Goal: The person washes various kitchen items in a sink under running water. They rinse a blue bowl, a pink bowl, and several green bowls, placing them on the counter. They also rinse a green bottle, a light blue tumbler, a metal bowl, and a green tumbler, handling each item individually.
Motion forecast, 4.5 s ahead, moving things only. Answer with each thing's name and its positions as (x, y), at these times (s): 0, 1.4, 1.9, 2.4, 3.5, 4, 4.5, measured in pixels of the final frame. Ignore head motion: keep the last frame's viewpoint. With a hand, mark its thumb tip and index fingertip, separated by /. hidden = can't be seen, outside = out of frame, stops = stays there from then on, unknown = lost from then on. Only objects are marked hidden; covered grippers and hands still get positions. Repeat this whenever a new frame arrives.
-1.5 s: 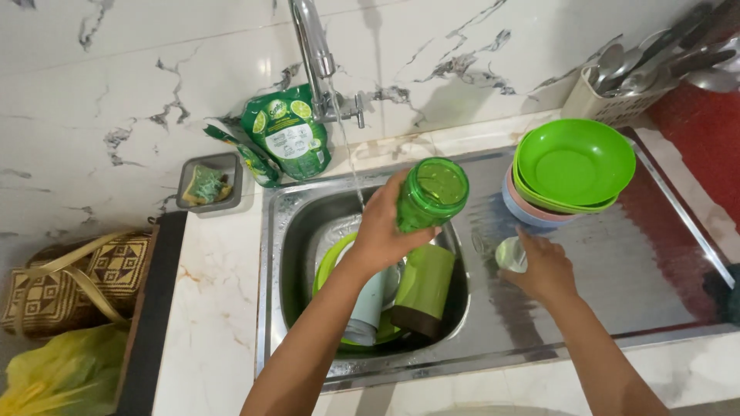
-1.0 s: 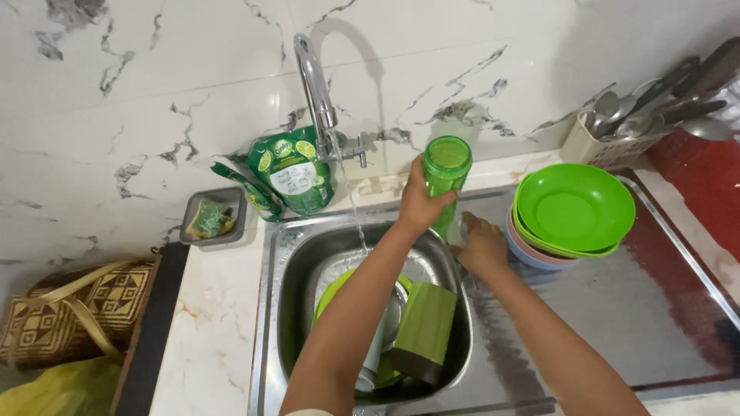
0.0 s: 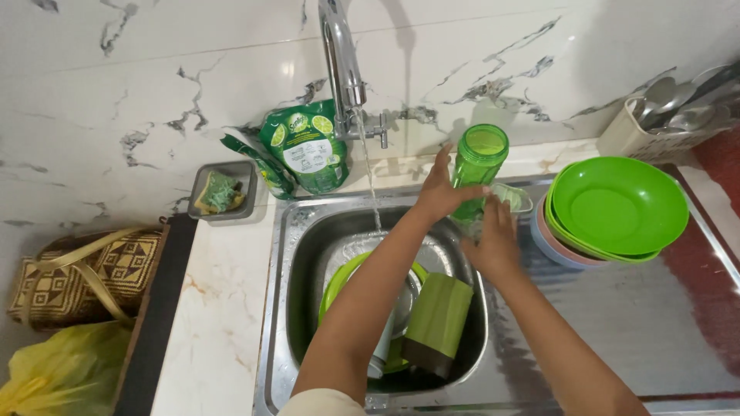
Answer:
light blue tumbler: (383, 340) (371, 307) (356, 204) (383, 208) (352, 246) (341, 258) (352, 272)
grey tumbler lid: (375, 367) (355, 362) (386, 260) (403, 257) (353, 208) (335, 212) (346, 218)
left hand: (490, 186)/(450, 141) (399, 291)/(378, 272) (386, 191)/(363, 187) (407, 194)/(375, 167) (394, 252)/(371, 207) (388, 251)/(366, 210) (390, 264)/(384, 220)
right hand: (464, 238)/(491, 192) (415, 277)/(419, 257) (437, 215)/(416, 225) (443, 200)/(428, 208) (374, 203)/(379, 176) (364, 205)/(361, 187) (372, 214)/(366, 191)

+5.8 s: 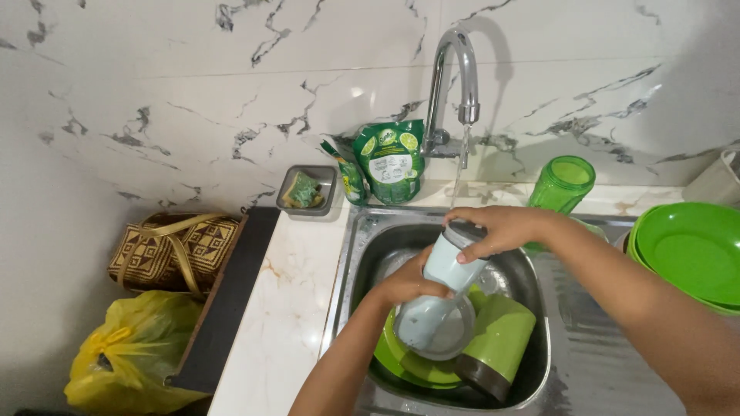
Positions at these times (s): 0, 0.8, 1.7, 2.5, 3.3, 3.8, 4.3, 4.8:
light blue tumbler: (439, 284) (445, 280) (430, 292) (451, 240) (451, 229) (448, 221) (444, 221) (441, 222)
grey tumbler lid: (466, 233) (460, 222) (451, 195) (488, 196) (535, 305) (586, 296) (626, 293) (669, 303)
stack of green, pink and blue bowls: (694, 257) (694, 257) (694, 257) (694, 257) (694, 257) (722, 270) outside outside
left hand: (455, 298)/(449, 251) (464, 288)/(446, 245) (437, 294)/(436, 257) (471, 257)/(447, 208) (450, 253)/(471, 207) (462, 243)/(435, 189) (453, 246)/(434, 193) (452, 245)/(433, 196)
right hand: (458, 259)/(446, 222) (437, 234)/(440, 211) (465, 168)/(436, 163) (480, 200)/(477, 160) (538, 287)/(520, 269) (590, 284)/(598, 260) (640, 282)/(649, 260) (687, 292)/(694, 273)

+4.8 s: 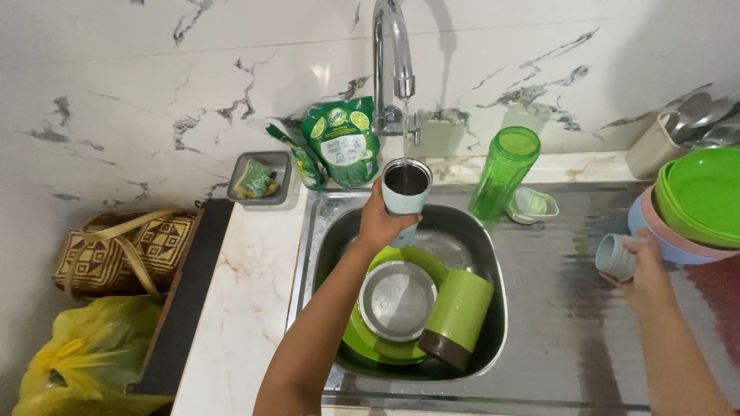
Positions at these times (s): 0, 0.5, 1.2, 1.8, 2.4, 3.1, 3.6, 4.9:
light blue tumbler: (404, 200) (407, 220) (421, 225) (390, 196) (419, 228) (520, 211) (591, 185) (603, 188)
grey tumbler lid: (617, 257) (570, 251) (543, 248) (576, 253) (566, 251) (572, 253) stops
left hand: (415, 221)/(393, 175) (406, 212)/(393, 198) (394, 203)/(418, 212) (363, 184)/(385, 177) (387, 206)/(418, 212) (436, 235)/(460, 247) (411, 230)/(423, 232) (376, 220)/(384, 215)
right hand: (634, 245)/(640, 227) (558, 263)/(571, 229) (533, 262)/(540, 223) (563, 267)/(576, 231) (543, 263)/(574, 223) (532, 236)/(569, 177) (589, 183)/(625, 140) (418, 281)/(420, 266)

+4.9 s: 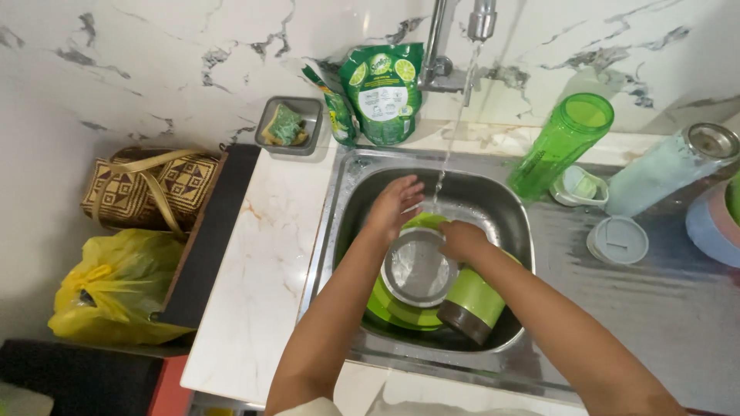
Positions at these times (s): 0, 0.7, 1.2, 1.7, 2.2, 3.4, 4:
shallow metal bowl: (421, 267) (422, 235) (428, 172) (480, 185) (485, 189) (452, 182) (475, 171)
left hand: (405, 181)/(414, 176) (362, 218)/(368, 216) (374, 208)/(375, 206) (432, 196)/(436, 199) (440, 153)/(449, 165) (465, 221)/(466, 177) (437, 161)/(422, 150)
right hand: (438, 249)/(441, 234) (436, 210)/(431, 203) (445, 148)/(450, 141) (516, 174)/(519, 175) (525, 193)/(523, 190) (487, 152)/(491, 144) (525, 155)/(513, 148)

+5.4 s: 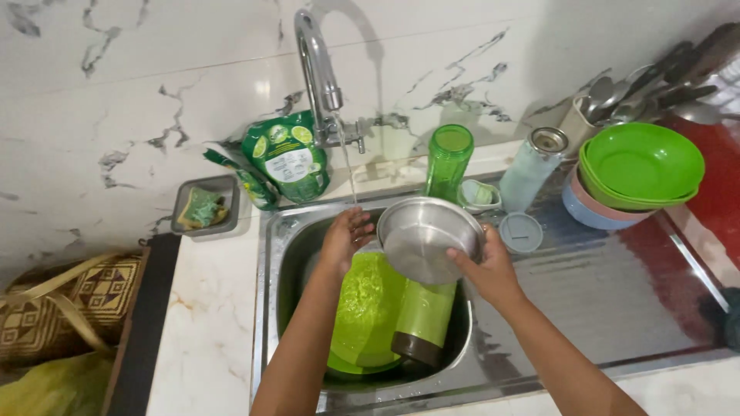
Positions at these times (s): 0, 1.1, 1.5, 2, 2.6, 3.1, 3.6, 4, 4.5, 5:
shallow metal bowl: (430, 239) (628, 164) (595, 166) stops
lime green tumbler: (424, 312) (424, 312) (419, 307) (358, 234) (368, 220) (352, 234) (322, 242) (332, 243) stops
dark brown tumbler lid: (416, 349) (416, 349) (412, 355) (370, 275) (388, 268) (393, 218) (352, 208) (355, 206) (356, 208) (366, 214)
left hand: (351, 212)/(360, 209) (369, 235)/(370, 227) (437, 327)/(392, 277) (379, 237)/(341, 222) (399, 245)/(345, 207) (330, 227)/(320, 219) (326, 249)/(297, 240) (314, 253)/(326, 248) (307, 247)/(331, 244) (310, 242)/(332, 242)
right hand: (438, 257)/(460, 234) (648, 206)/(652, 185) (604, 213)/(623, 200) (420, 245)/(423, 232) (422, 221)/(395, 235) (387, 211)/(398, 184) (329, 183)/(344, 183) (339, 203)/(341, 188) (342, 192)/(362, 191) (345, 196)/(368, 185)

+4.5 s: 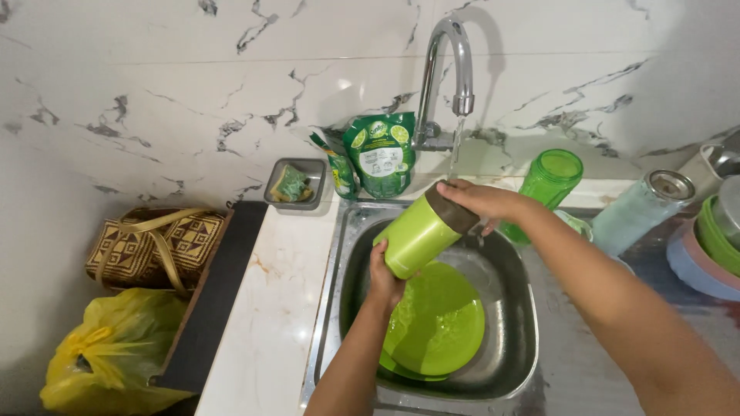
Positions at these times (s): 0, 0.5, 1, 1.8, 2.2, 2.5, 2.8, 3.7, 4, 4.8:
lime green tumbler: (416, 238) (419, 238) (416, 238) (420, 246) (409, 257) (402, 257) (405, 253) (478, 231) (477, 233) (449, 224)
dark brown tumbler lid: (453, 207) (461, 215) (459, 212) (448, 205) (453, 187) (455, 186) (475, 209) (565, 321) (548, 271) (572, 270)
left hand: (380, 235)/(401, 237) (384, 231)/(402, 236) (379, 231)/(401, 237) (381, 239)/(411, 249) (374, 252)/(408, 261) (368, 256)/(403, 263) (365, 253)/(397, 260) (485, 232)/(469, 188) (483, 238)/(468, 191) (410, 210)/(414, 220)
right hand: (435, 189)/(447, 192) (438, 194)/(454, 187) (436, 212)/(451, 182) (445, 230)/(427, 182) (475, 155)/(440, 167) (485, 160)/(438, 163) (494, 195)/(456, 184) (539, 341)/(564, 291) (526, 288)/(549, 248) (501, 257)/(511, 230)

